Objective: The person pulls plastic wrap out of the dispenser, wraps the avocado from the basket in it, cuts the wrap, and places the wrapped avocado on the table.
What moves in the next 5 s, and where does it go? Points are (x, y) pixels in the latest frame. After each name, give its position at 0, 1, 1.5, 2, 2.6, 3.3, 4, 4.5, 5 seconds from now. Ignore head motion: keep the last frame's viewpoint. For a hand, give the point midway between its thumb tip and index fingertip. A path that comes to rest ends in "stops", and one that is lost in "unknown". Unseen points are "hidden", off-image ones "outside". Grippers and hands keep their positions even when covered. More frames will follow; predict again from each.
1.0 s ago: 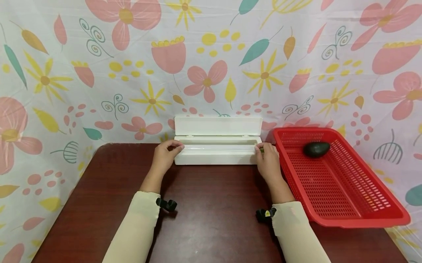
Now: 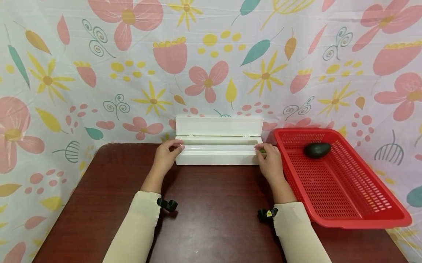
left hand: (190, 145) (188, 143) (187, 142) (187, 140) (186, 139) (186, 138) (186, 136) stops
right hand: (264, 148) (265, 145) (267, 144) (269, 142) (270, 141) (271, 140) (272, 139) stops

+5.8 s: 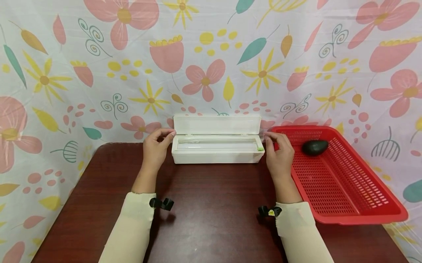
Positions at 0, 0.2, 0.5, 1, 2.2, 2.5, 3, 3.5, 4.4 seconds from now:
right hand: (274, 134) (274, 134) (275, 133) (276, 133) (280, 132) (281, 132) (283, 133) (285, 136) (288, 141)

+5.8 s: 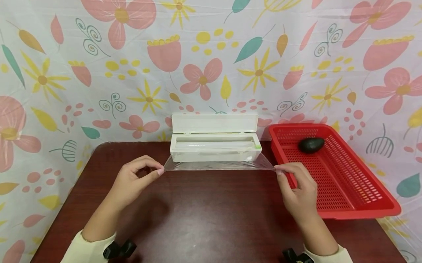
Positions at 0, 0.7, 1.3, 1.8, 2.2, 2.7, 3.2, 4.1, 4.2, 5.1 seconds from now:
clear plastic wrap sheet: (218, 159) (217, 170) (216, 176) (216, 180) (216, 180) (216, 180) (216, 182) stops
left hand: (169, 170) (172, 185) (174, 198) (177, 207) (179, 204) (178, 205) stops
right hand: (283, 168) (280, 188) (276, 201) (270, 207) (268, 207) (267, 207) (266, 209) (263, 212) (263, 212) (267, 209)

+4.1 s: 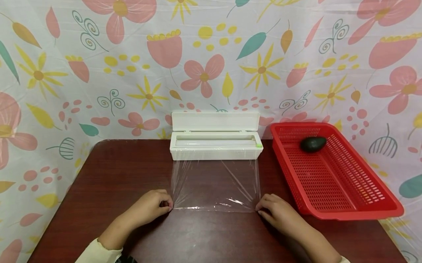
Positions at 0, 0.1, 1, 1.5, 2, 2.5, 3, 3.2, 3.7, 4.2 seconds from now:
left hand: (177, 209) (177, 209) (178, 208) (180, 203) (181, 198) stops
right hand: (264, 212) (264, 212) (268, 209) (267, 204) (269, 199) (274, 190) (280, 182) (283, 179) (291, 172) (298, 164)

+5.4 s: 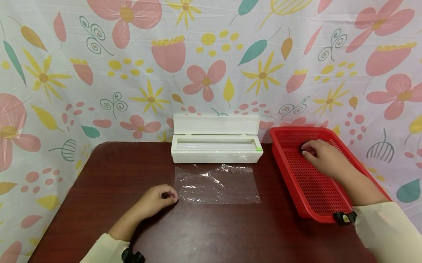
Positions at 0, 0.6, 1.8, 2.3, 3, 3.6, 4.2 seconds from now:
right hand: (308, 152) (310, 146) (313, 146) (315, 148) (316, 148) (315, 150) (318, 151)

